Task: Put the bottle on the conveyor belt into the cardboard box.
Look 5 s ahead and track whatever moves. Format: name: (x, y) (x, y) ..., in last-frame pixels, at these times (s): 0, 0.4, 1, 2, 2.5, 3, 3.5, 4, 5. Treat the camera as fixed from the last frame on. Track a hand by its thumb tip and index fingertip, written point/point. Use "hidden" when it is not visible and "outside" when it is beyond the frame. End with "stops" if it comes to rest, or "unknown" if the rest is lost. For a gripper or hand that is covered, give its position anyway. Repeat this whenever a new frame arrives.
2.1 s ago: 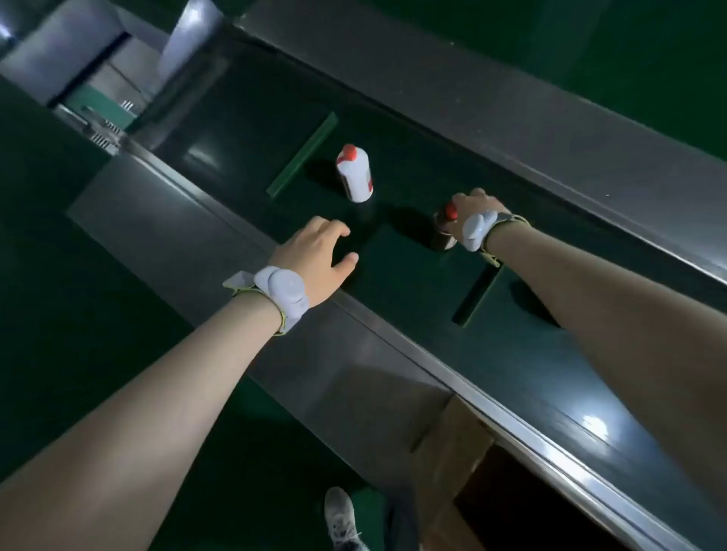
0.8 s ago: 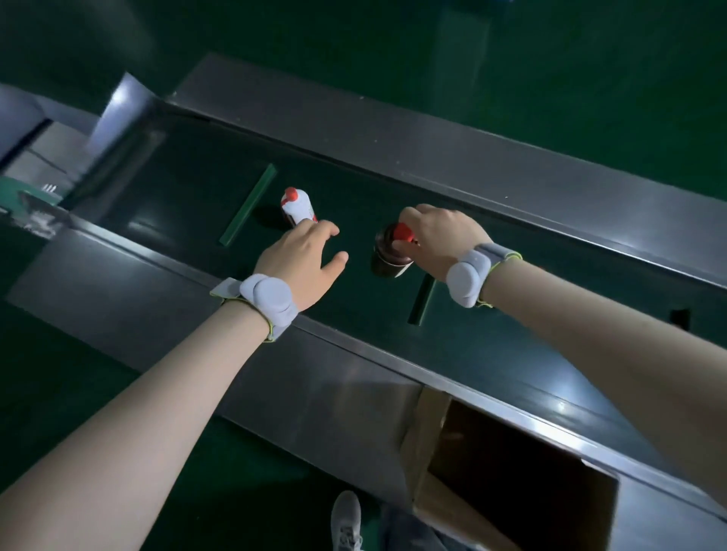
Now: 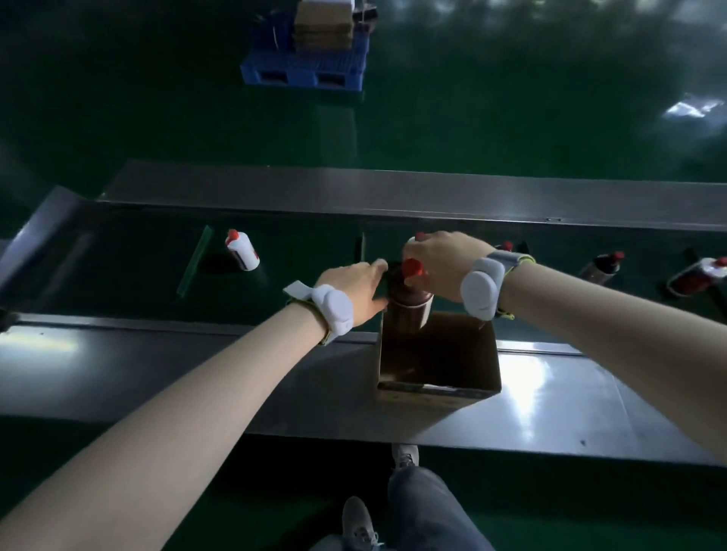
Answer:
dark brown bottle with red cap: (410, 298) (409, 332) hidden (400, 348) stops
black bottle with red cap: (505, 249) (505, 249) (505, 249) (505, 249) (505, 249) (505, 249) (502, 255) (511, 240) (453, 295)
left hand: (390, 291)/(381, 273) (383, 323)/(379, 291) (378, 336)/(379, 298) (410, 299)/(400, 284) (481, 247)/(470, 238) (479, 250)/(464, 246) (466, 259)/(454, 257) (475, 245)/(468, 243) (420, 313)/(416, 312)
right hand: (408, 270)/(413, 261) (411, 316)/(411, 311) (416, 350)/(390, 329) (440, 303)/(440, 304) (510, 250)/(510, 254) (532, 242)/(535, 246) (511, 252)/(513, 249) (515, 230)/(522, 234) (455, 284)/(467, 282)

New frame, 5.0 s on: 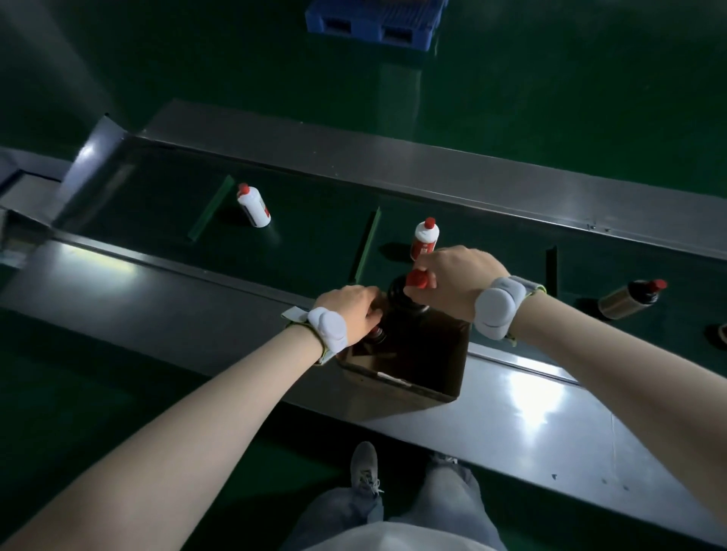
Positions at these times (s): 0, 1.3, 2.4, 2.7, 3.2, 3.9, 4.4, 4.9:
black bottle with red cap: (408, 294) hidden hidden hidden hidden hidden (402, 341) (402, 341)
dark bottle with tan label and red cap: (629, 299) (629, 299) (629, 299) (625, 300) (619, 301) (611, 303) (582, 246) (478, 269)
left hand: (380, 305)/(379, 303) (378, 316)/(371, 321) (587, 244)/(574, 237) (632, 250)/(614, 247) (601, 271)/(585, 269) (586, 264)/(572, 263) (579, 222)/(567, 211) (473, 260)/(466, 238)
right hand: (410, 283)/(427, 283) (409, 339)/(409, 332) (618, 250)/(626, 260) (671, 263)/(674, 269) (659, 290)/(664, 286) (650, 283)/(657, 283) (646, 211)/(644, 213) (516, 236)/(518, 231)

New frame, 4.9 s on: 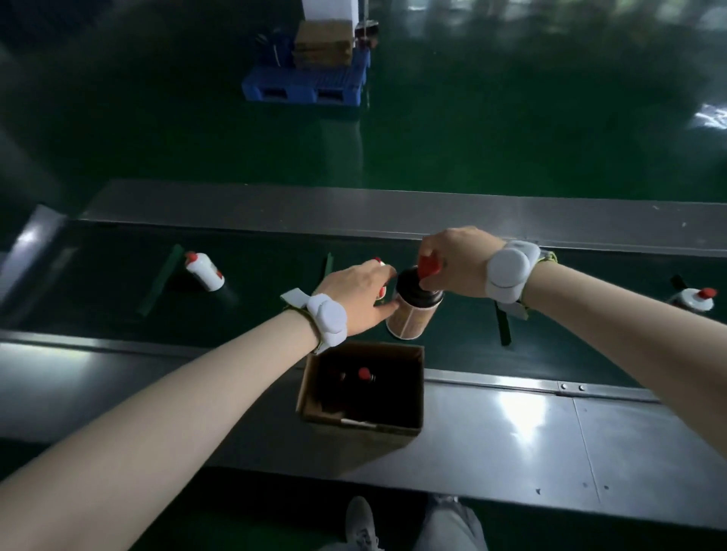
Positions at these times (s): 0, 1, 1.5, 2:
dark bottle with tan label and red cap: (415, 303) (394, 386) hidden hidden
left hand: (399, 299)/(392, 279) (363, 383)/(363, 371) (357, 392)/(353, 386) (348, 372)/(344, 365)
right hand: (427, 273)/(429, 269) (398, 363)/(392, 365) (397, 372)/(393, 378) (403, 362)/(398, 372)

